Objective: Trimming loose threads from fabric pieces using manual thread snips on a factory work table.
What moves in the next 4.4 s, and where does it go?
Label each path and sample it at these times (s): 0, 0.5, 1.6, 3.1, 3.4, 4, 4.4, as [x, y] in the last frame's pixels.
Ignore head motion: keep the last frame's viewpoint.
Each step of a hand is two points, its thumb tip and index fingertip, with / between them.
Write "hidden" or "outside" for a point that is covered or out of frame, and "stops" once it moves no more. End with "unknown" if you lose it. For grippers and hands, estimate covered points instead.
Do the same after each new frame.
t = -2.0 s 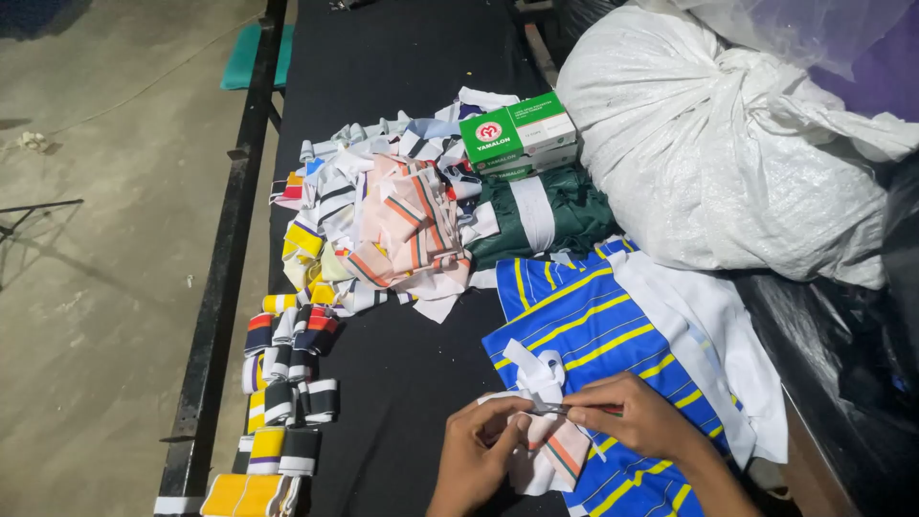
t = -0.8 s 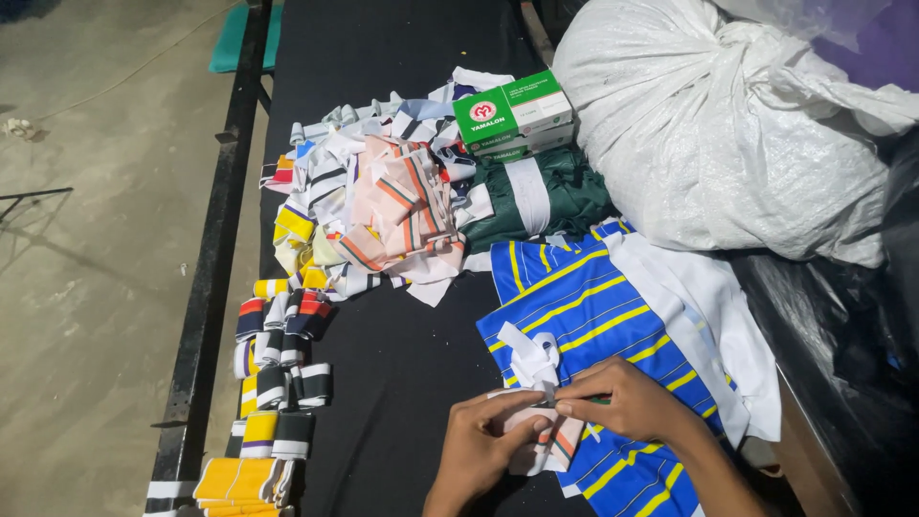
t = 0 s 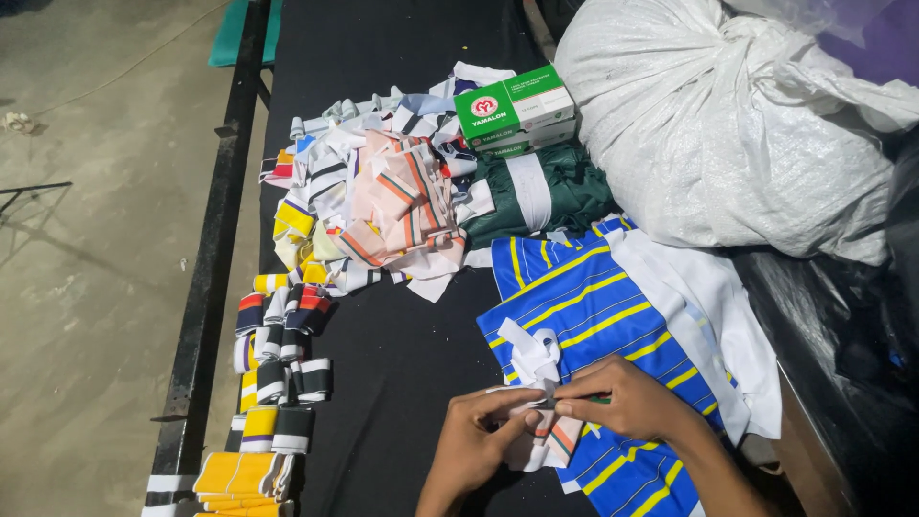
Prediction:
left hand: [537, 412]/[544, 393] [539, 413]/[544, 392] [523, 400]/[532, 391] [531, 408]/[538, 393] stops

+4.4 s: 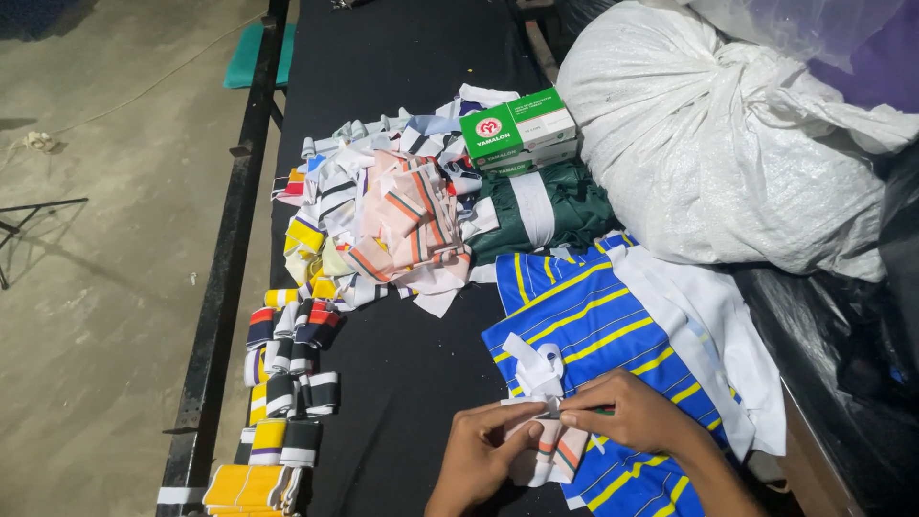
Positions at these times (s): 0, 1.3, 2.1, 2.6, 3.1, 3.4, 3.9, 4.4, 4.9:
left hand: [539, 425]/[545, 406] [539, 423]/[545, 406] [541, 424]/[545, 408] [542, 423]/[546, 407] [544, 427]/[550, 407] [542, 425]/[545, 405] [514, 413]/[534, 409] [524, 415]/[531, 402] [528, 421]/[535, 407]

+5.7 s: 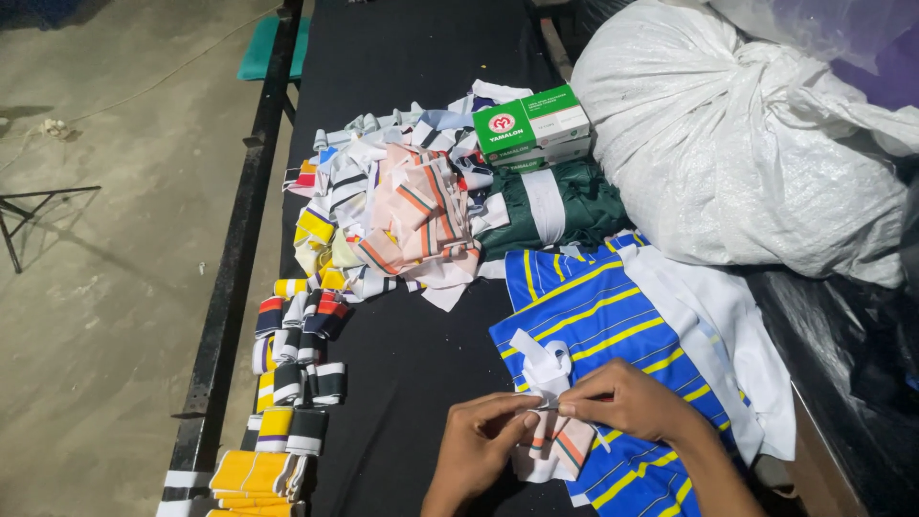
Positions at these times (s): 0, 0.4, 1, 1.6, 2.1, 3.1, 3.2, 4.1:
right hand: [560, 410]/[551, 417] [562, 409]/[556, 419] [560, 414]/[550, 419] [560, 414]/[550, 421] [557, 415]/[546, 416] [561, 415]/[552, 417] [558, 418]/[550, 418] [551, 418]/[561, 434]

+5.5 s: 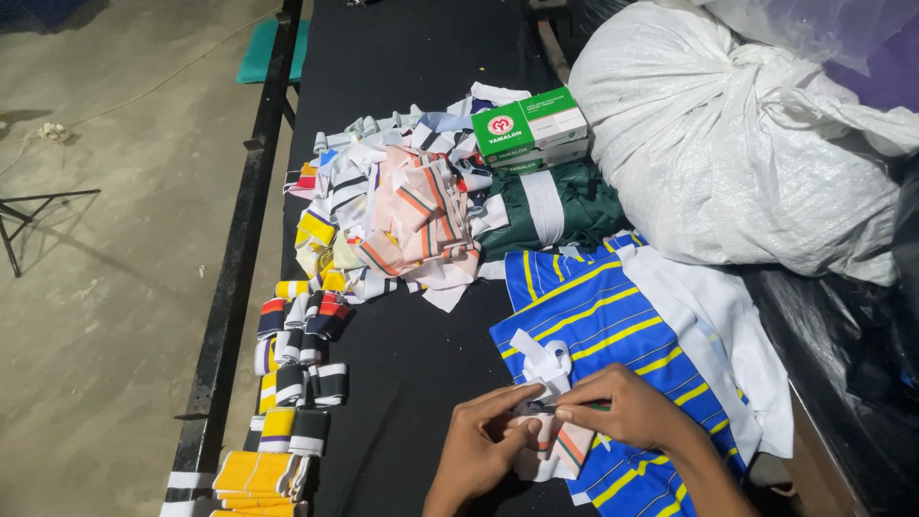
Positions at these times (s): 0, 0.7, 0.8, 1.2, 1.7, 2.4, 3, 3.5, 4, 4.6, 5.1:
red and green thread snips: [572, 406] [592, 384] [597, 378] [601, 362] [589, 372] stops
white fabric strip: [544, 368] [538, 371] [531, 370] [515, 370] [518, 429] [514, 396] [465, 481] outside outside outside outside
left hand: [540, 420]/[544, 389] [490, 397]/[507, 376] [483, 388]/[489, 369] [460, 386]/[454, 387] [482, 435]/[475, 440] [368, 441]/[364, 439] [410, 479]/[423, 482] outside outside outside/[129, 512] outside
right hand: [557, 416]/[552, 413] [578, 396]/[572, 382] [580, 388]/[579, 371] [586, 371]/[596, 330] [515, 420]/[512, 366] [629, 354]/[582, 315] [418, 449]/[400, 426] outside outside outside outside

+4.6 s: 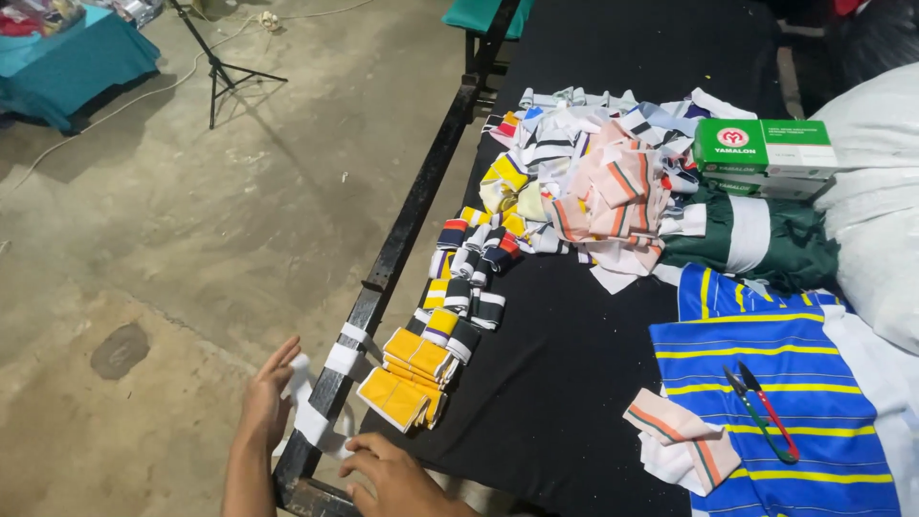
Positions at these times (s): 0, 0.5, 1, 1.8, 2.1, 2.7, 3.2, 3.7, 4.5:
peach striped fabric band: [682, 441] [682, 441] [651, 423] [669, 396] [707, 405] [768, 377] [798, 407] [791, 368] [758, 409]
left hand: [291, 372]/[299, 339] [345, 404]/[323, 387] [416, 370]/[412, 353] [658, 335]/[656, 354] [689, 370]/[606, 305] [792, 414]/[802, 374] [813, 405]/[818, 365] [813, 377]/[772, 296] [782, 515]/[764, 470]
right hand: [351, 487]/[341, 476] [437, 470]/[437, 477] [652, 434]/[663, 404] [686, 412]/[700, 353] [730, 387]/[727, 354] [788, 415]/[803, 375] [802, 423]/[842, 379] [836, 364]/[840, 337] [823, 316]/[821, 293]

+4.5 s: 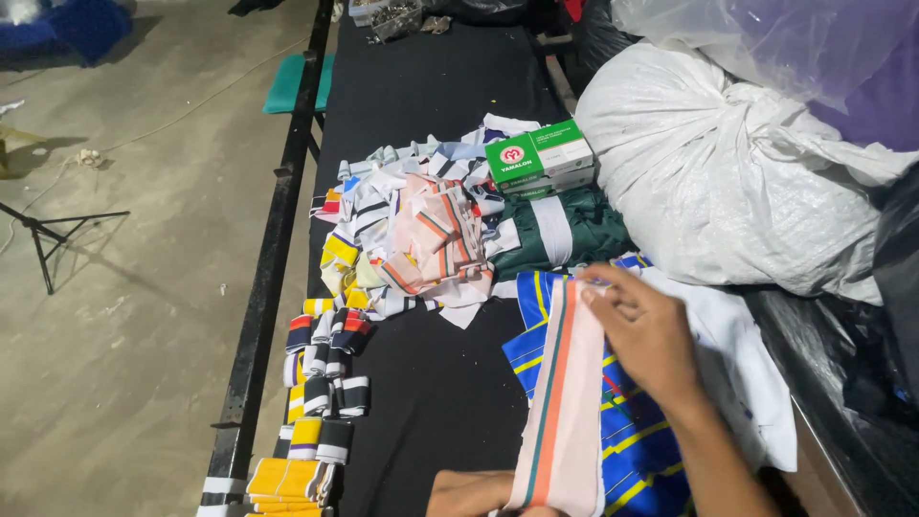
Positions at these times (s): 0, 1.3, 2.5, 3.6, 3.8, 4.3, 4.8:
red and green thread snips: [615, 391] hidden [595, 364] [600, 471] [595, 473] [705, 401] [882, 325]
peach striped fabric band: [563, 399] [545, 401] [426, 224] stops
blue yellow-striped fabric panel: [643, 424] [643, 424] [617, 369] [560, 466] [561, 473] [538, 437] [588, 344]
left hand: [564, 511]/[560, 466] [509, 487]/[505, 464] [581, 445]/[554, 406] [512, 489]/[527, 481] [507, 484]/[517, 463] [399, 472]/[380, 464] [340, 441]/[339, 391]
right hand: [585, 296]/[580, 276] [588, 327]/[565, 304] [593, 359]/[589, 332] [582, 472]/[576, 448] [557, 479]/[566, 458] [654, 382]/[635, 383] [832, 282]/[810, 274]

